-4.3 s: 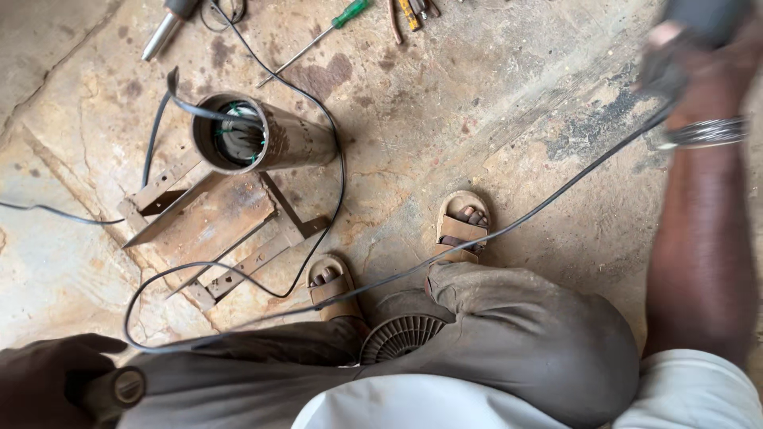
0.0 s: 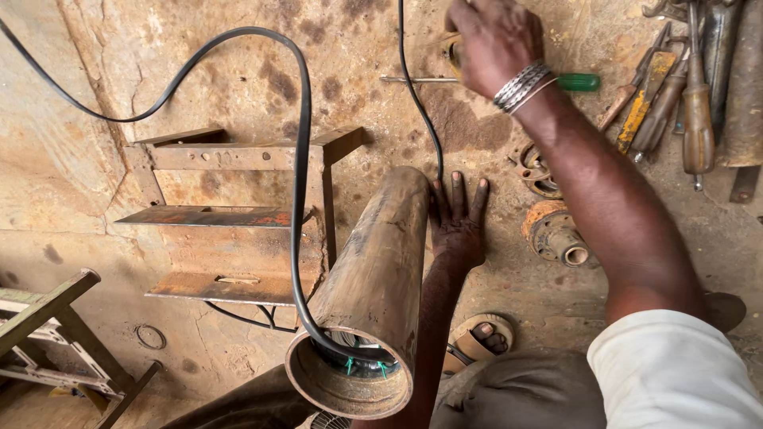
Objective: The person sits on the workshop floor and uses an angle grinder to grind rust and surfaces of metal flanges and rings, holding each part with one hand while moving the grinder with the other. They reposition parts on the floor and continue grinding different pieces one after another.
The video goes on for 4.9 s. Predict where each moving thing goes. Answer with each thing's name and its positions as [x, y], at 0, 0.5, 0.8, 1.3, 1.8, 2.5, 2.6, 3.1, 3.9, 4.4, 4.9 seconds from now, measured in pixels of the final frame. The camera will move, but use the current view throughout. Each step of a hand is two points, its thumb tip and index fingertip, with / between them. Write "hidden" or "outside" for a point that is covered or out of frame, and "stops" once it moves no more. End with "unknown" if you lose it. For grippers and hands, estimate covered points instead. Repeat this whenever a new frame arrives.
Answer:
angle grinder: [722, 312] [722, 312] [722, 312] [722, 312] [722, 312] [645, 318] [641, 310] [640, 327] [621, 340] [612, 346] [618, 360]
flat metal ring with bolt holes: [453, 52] [492, 47] [492, 47] [471, 47] [579, 106] [602, 253] stops
left hand: [477, 233]/[483, 180] [473, 236]/[477, 178] [472, 234]/[477, 178] [474, 235]/[476, 176] [466, 228]/[473, 174] [461, 238]/[461, 159] [463, 229]/[477, 166] [539, 381]/[551, 319] [522, 365]/[531, 320] [538, 381]/[544, 338] [542, 410]/[555, 359]
right hand: [471, 29]/[456, 4] [534, 8]/outside unknown

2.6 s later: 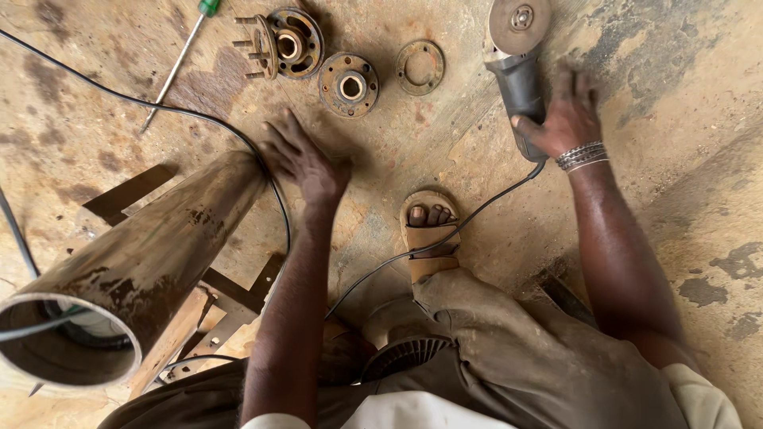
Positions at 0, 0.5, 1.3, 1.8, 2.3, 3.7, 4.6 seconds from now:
angle grinder: [517, 74] [506, 87] [491, 112] [509, 124] [511, 129] [456, 83] [463, 118]
left hand: [346, 158]/[284, 104] [508, 208]/[472, 153] [472, 210]/[454, 170] [508, 209]/[483, 173] [524, 228]/[507, 179] [408, 333]/[402, 293] [395, 319]/[390, 277]
right hand: [512, 121]/[560, 55] [471, 119]/[486, 80] [513, 140]/[470, 112] [538, 142]/[496, 125] [540, 145]/[484, 127] [450, 107]/[470, 69] [457, 151]/[477, 117]

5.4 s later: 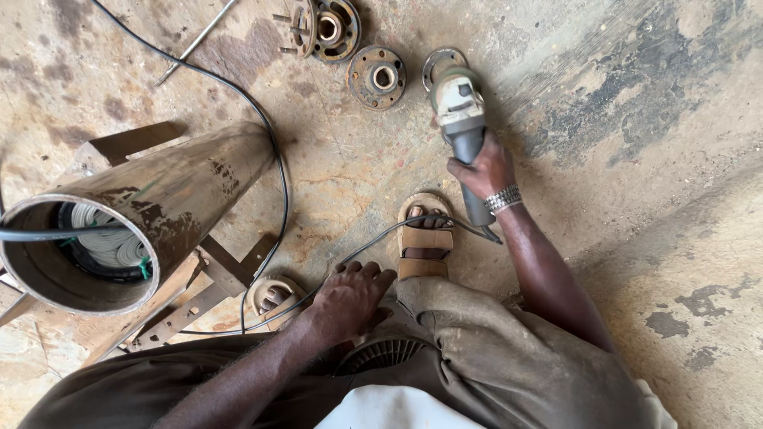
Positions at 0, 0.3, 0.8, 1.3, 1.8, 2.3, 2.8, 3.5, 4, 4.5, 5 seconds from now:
angle grinder: [463, 131] [477, 139] [696, 168] [514, 125] [508, 109] [496, 98] [493, 106] [506, 102] [494, 116] [495, 119] [474, 122]
flat metal ring with bolt holes: [444, 68] [444, 68] [444, 68] [444, 68] [446, 70] [440, 55] [447, 55] [456, 61] stops
left hand: [388, 318]/[385, 276] [380, 306]/[383, 266] [421, 289]/[444, 239] [448, 115]/[419, 82] [428, 110]/[434, 88] [416, 91]/[431, 65] [433, 88]/[429, 43] [415, 88]/[431, 47] [414, 101]/[432, 60] [427, 109]/[431, 66] [419, 139]/[416, 108]
right hand: [448, 163]/[475, 137] [459, 162]/[481, 139] [657, 167]/[673, 130] [494, 158]/[525, 113] [489, 137]/[514, 101] [478, 127]/[502, 86] [475, 126]/[501, 85] [483, 127]/[514, 91] [485, 142]/[514, 104] [476, 147]/[505, 115] [458, 147]/[490, 115]

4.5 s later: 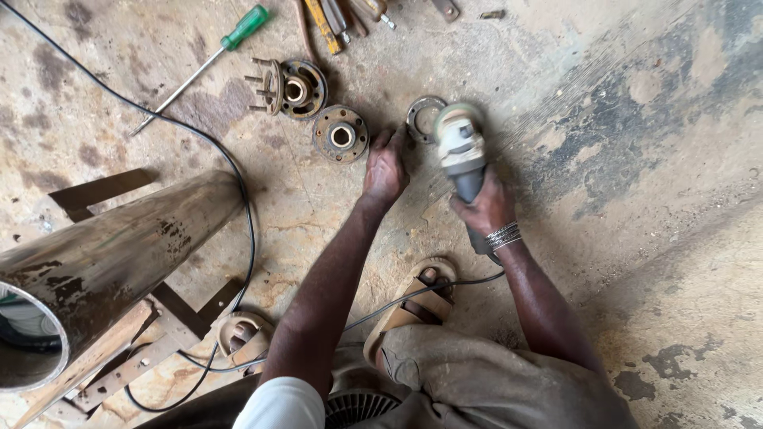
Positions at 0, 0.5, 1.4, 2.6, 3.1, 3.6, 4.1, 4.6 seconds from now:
angle grinder: [466, 169] [446, 172] [478, 172] [480, 167] [476, 145] [479, 174] [478, 176] [469, 153]
left hand: [399, 159]/[403, 120] [391, 187]/[388, 158] [413, 145]/[417, 128] [404, 150]/[416, 133] [397, 142]/[406, 140] [417, 163]/[418, 140] [418, 160]/[419, 141] [392, 150]/[415, 129]
right hand: [448, 196]/[475, 166] [430, 196]/[461, 166] [458, 199]/[487, 174] [461, 194]/[488, 172] [456, 173]/[483, 148] [458, 201]/[485, 180] [457, 203]/[484, 178] [449, 177]/[477, 154]

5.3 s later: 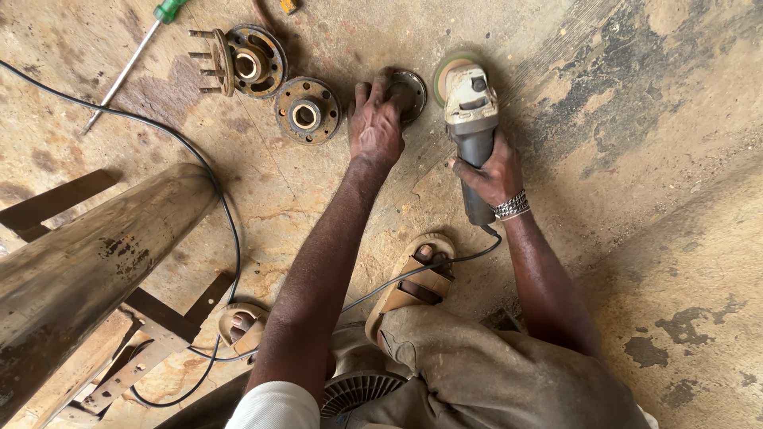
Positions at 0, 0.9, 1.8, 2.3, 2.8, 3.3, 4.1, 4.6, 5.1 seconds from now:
angle grinder: [472, 129] [466, 138] [470, 128] [465, 138] [464, 140] [456, 109] [465, 139] [463, 142] [462, 144]
left hand: [386, 132]/[396, 105] [384, 125]/[397, 100] [384, 134]/[395, 94] [391, 130]/[399, 98] [384, 127]/[398, 92] [381, 129]/[396, 89] [386, 125]/[389, 71] [398, 127]/[392, 86] [390, 122]/[395, 89]
right hand: [452, 163]/[478, 133] [446, 169]/[475, 134] [449, 159]/[476, 129] [446, 170]/[476, 138] [447, 173]/[476, 138] [434, 140]/[467, 104] [445, 170]/[476, 137] [443, 174]/[474, 140] [442, 176]/[470, 145]

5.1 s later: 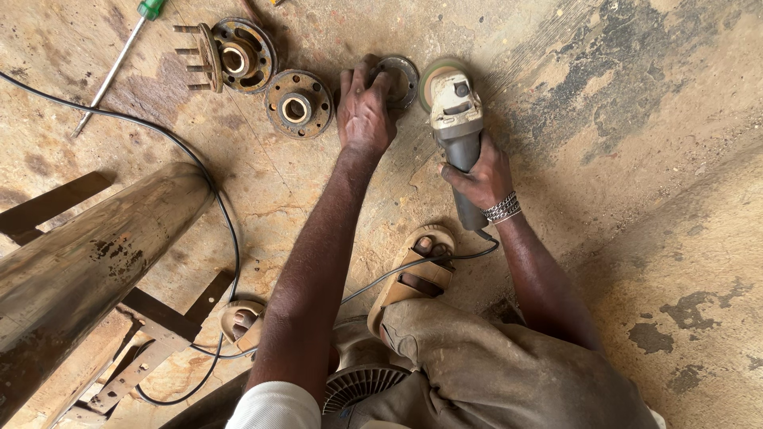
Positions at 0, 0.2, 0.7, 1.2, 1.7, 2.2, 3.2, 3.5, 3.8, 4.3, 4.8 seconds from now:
angle grinder: [459, 133] [459, 121] [444, 87] [467, 123] [460, 133] [495, 127] [462, 97] [462, 93] [448, 92] [453, 142] [463, 130]
flat metal ring with bolt holes: [396, 82] [393, 80] [391, 81] [396, 85] [394, 86] [386, 65] [408, 84] stops
left hand: [385, 113]/[389, 79] [375, 114]/[392, 80] [376, 119]/[391, 85] [372, 125]/[395, 84] [387, 126]/[391, 90] [380, 64]/[380, 67] [382, 228]/[354, 153] [381, 226]/[357, 149] [381, 224]/[356, 146] [376, 224]/[350, 146] [405, 183]/[372, 126]
right hand: [440, 167]/[468, 133] [439, 154]/[469, 117] [428, 125]/[457, 87] [448, 157]/[474, 124] [442, 167]/[470, 133] [468, 161]/[494, 132] [435, 135]/[471, 103] [429, 129]/[472, 92] [421, 125]/[451, 92] [429, 168]/[457, 140] [447, 165]/[475, 137]

